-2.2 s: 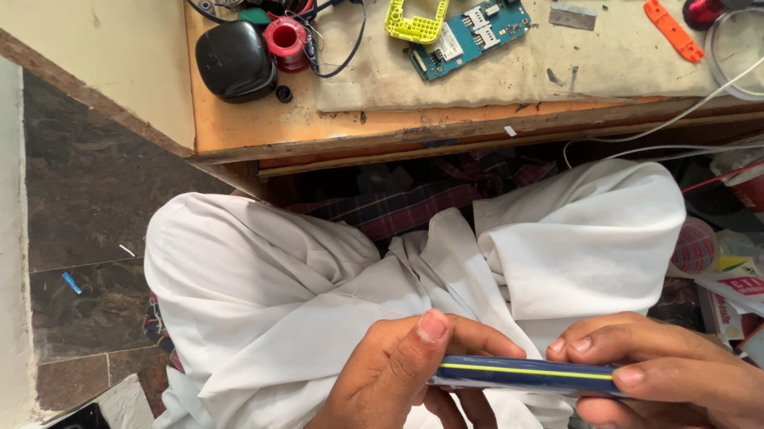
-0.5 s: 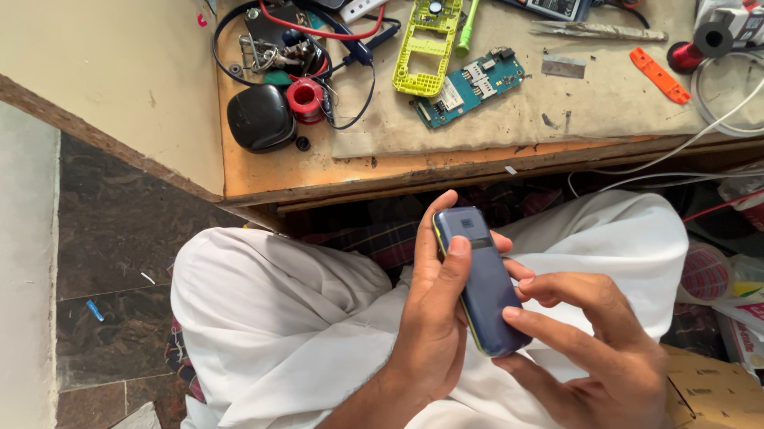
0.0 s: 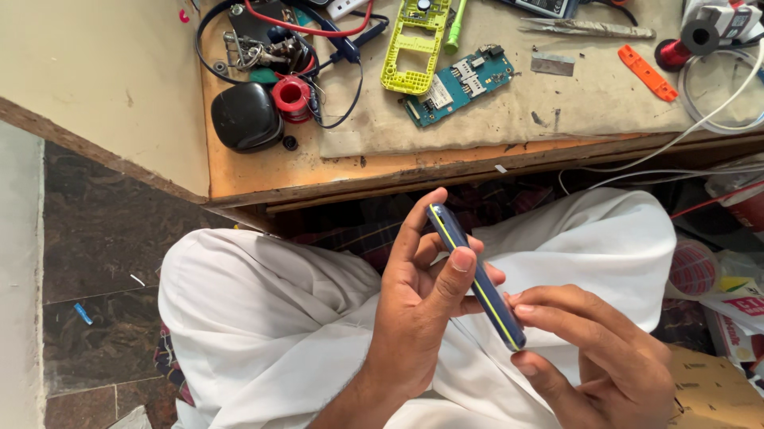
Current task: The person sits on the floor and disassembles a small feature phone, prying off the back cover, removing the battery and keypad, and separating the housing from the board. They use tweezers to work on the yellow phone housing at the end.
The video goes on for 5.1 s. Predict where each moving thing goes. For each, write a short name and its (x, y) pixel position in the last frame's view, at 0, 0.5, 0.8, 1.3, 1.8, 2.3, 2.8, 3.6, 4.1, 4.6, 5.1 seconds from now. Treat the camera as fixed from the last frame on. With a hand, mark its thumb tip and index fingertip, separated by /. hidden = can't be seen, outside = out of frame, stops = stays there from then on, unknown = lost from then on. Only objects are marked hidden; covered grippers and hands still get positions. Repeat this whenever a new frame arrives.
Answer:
blue and yellow feature phone: (476, 279) (445, 254) (468, 230) (471, 219) (466, 220) (457, 219) (466, 226) (473, 239) (471, 236) (474, 242) (476, 244)
small flat metal blade: (553, 64) (553, 64) (540, 69) (542, 149) (523, 197) (517, 206) (509, 218) (509, 222) (506, 213) (514, 228) (514, 236)
dark blue phone back cover: (481, 275) (450, 253) (475, 230) hidden hidden hidden hidden hidden hidden hidden hidden
left hand: (463, 254)/(442, 192) (438, 233)/(442, 176) (465, 221)/(464, 152) (470, 224)/(456, 160) (488, 237)/(447, 157) (493, 240)/(434, 155) (483, 230)/(445, 161) (469, 218)/(448, 163) (475, 218)/(443, 160) (480, 221)/(449, 166) (483, 220)/(452, 168)
right hand: (515, 358)/(526, 309) (603, 116)/(609, 93) (542, 85)/(552, 69) (558, 189)/(562, 130) (546, 224)/(544, 178) (533, 236)/(537, 194) (521, 246)/(530, 216) (514, 260)/(539, 203) (515, 241)/(540, 197) (520, 258)/(537, 218) (522, 267)/(541, 231)

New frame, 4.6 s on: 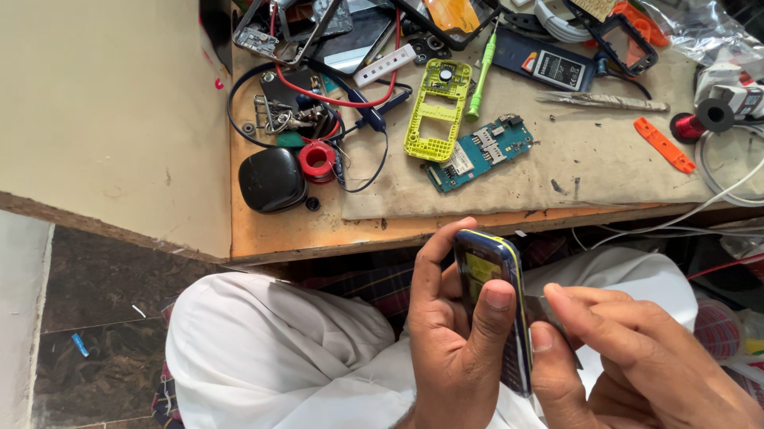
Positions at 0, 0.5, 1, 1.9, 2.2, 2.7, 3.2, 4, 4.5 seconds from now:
blue and yellow feature phone: (494, 307) (496, 309) (488, 304) (477, 290) (472, 285) (463, 269) (446, 270) (461, 275) (465, 263)
small flat metal blade: (547, 315) (546, 322) (535, 337) (524, 365) (524, 367) (535, 365) (519, 364) (532, 348) (580, 141)
left hand: (502, 288)/(467, 225) (505, 287)/(470, 227) (493, 281)/(462, 226) (479, 261)/(455, 214) (468, 251)/(450, 213) (495, 263)/(439, 206) (492, 265)/(419, 205) (453, 260)/(425, 199) (463, 276)/(438, 192)
right hand: (542, 325)/(560, 287) (544, 335)/(565, 300) (536, 356)/(550, 316) (527, 376)/(528, 344) (524, 378)/(531, 343) (533, 370)/(547, 330) (508, 364)/(520, 350) (520, 355)/(533, 329) (562, 179)/(575, 157)

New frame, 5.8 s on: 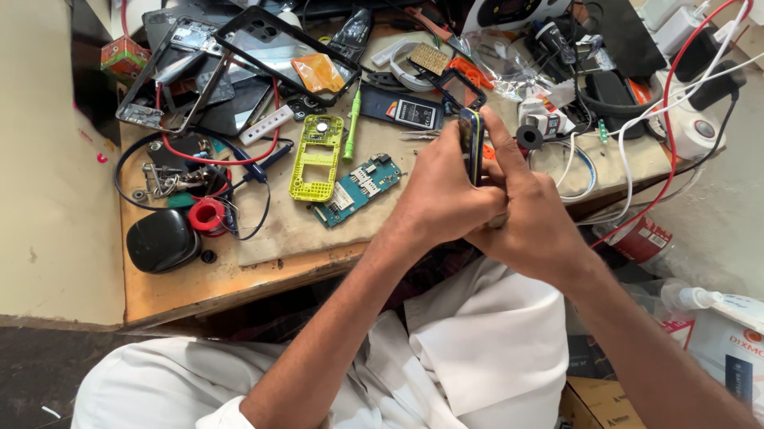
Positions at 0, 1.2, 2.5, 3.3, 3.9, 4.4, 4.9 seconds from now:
blue and yellow feature phone: (472, 149) (467, 153) (474, 144) (439, 221) (402, 262) (411, 274) (422, 281)
small flat metal blade: (444, 169) (444, 169) (444, 169) (444, 169) (446, 164) (464, 152) (492, 265)
dark blue phone back cover: (479, 149) (475, 153) hidden (441, 219) (402, 262) (412, 277) (417, 292)
left hand: (498, 191)/(474, 147) (492, 178)/(475, 141) (507, 190)/(476, 146) (416, 222)/(441, 185) (350, 215)/(400, 214) (401, 263)/(414, 237) (439, 297)/(427, 262)
right hand: (470, 220)/(496, 106) (504, 183)/(482, 109) (479, 158)/(480, 120) (446, 266)/(461, 218) (456, 163)/(462, 150) (470, 164)/(477, 154) (527, 263)/(499, 233)

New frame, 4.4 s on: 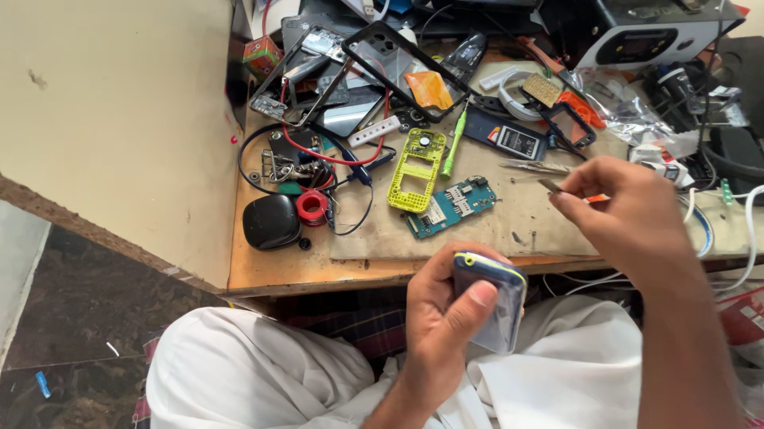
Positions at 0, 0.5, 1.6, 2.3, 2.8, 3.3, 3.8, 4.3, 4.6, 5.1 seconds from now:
blue and yellow feature phone: (492, 302) (509, 312) (533, 339) (522, 333) (521, 323) (530, 329) (533, 345) (531, 344) (531, 342) (524, 336)
small flat metal blade: (552, 187) (590, 312) (585, 342) (581, 342) (591, 333) (610, 311) (594, 310) (589, 320) (586, 326) (583, 327)
dark blue phone back cover: (492, 305) (502, 322) (526, 347) (515, 342) (511, 333) (530, 334) (532, 347) (531, 346) (531, 344) (524, 338)
left hand: (485, 289)/(499, 264) (528, 332)/(516, 293) (553, 363)/(534, 312) (537, 357)/(530, 312) (538, 339)/(532, 310) (540, 309)/(545, 297) (527, 290)/(551, 293) (522, 293)/(545, 296) (515, 282)/(536, 285) (508, 279)/(533, 282)
right hand: (556, 200)/(566, 192) (628, 318)/(604, 280) (605, 350)/(590, 322) (598, 353)/(592, 327) (605, 348)/(603, 318) (602, 327)/(618, 279) (590, 328)/(619, 286) (584, 349)/(614, 307) (576, 349)/(607, 307) (573, 351)/(606, 303)

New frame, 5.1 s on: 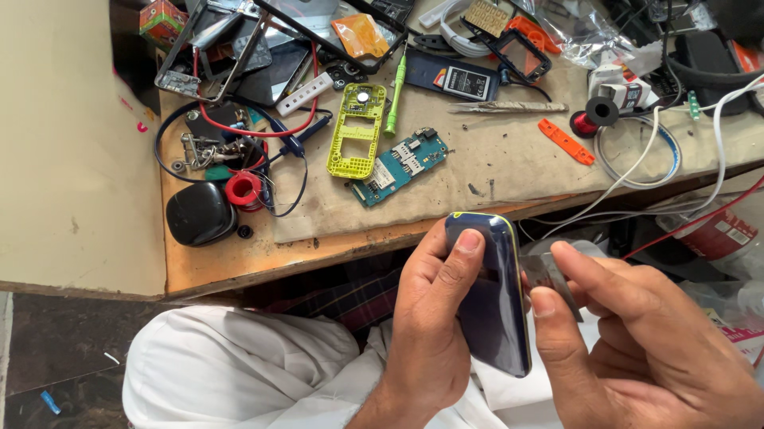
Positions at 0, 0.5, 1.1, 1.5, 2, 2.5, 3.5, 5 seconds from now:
blue and yellow feature phone: (489, 293) (490, 292) (479, 281) (474, 281) (464, 275) (450, 265) (451, 266) (473, 275)
small flat metal blade: (548, 275) (550, 266) (535, 264) (527, 277) (517, 303) (515, 332) (536, 329) (536, 322)
dark blue phone back cover: (489, 296) (490, 294) (480, 283) (476, 283) (464, 276) (450, 268) (450, 268) (473, 278)
left hand: (467, 237)/(496, 236) (472, 243)/(499, 242) (467, 238)/(487, 238) (461, 237)/(477, 241) (440, 229)/(460, 233) (414, 215)/(441, 215) (394, 213)/(450, 226) (442, 238)/(470, 234)
right hand: (542, 301)/(570, 247) (541, 291)/(575, 241) (532, 282)/(560, 235) (526, 295)/(548, 253) (524, 325)/(536, 283) (521, 344)/(532, 309) (545, 341)/(558, 303) (548, 343)/(532, 308)

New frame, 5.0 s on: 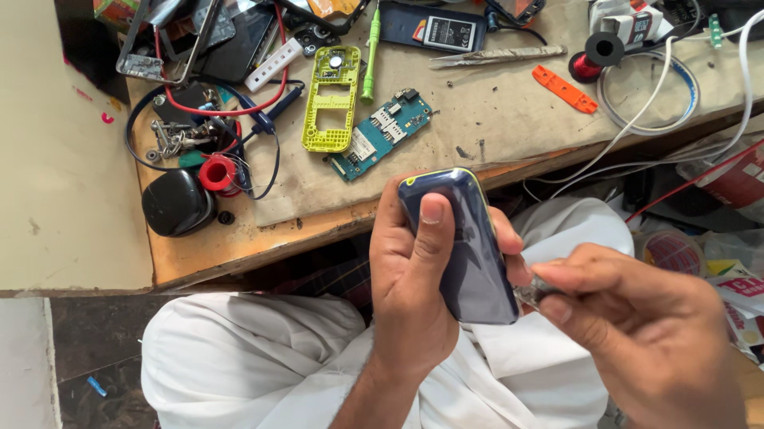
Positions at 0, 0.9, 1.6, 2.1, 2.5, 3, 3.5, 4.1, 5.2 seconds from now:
blue and yellow feature phone: (462, 247) (451, 246) (460, 240) (448, 207) (517, 417) outside outside outside outside
small flat metal blade: (537, 290) (509, 294) (524, 278) (474, 96) (474, 96) hidden hidden hidden hidden
dark blue phone back cover: (462, 249) (446, 249) (455, 243) (445, 214) (524, 421) outside outside outside outside
left hand: (425, 210)/(458, 202) (473, 222)/(443, 181) (457, 208)/(449, 181) (405, 196)/(410, 171) (452, 394)/(497, 361) (458, 426)/(476, 405) outside/(482, 423) outside/(489, 411) outside/(480, 413)
right hand: (551, 309)/(534, 275) (513, 306)/(521, 272) (540, 303)/(536, 263) (532, 133)/(539, 90) (541, 408)/(507, 358) outside/(452, 386) (508, 376)/(471, 387) (540, 387)/(488, 398) outside

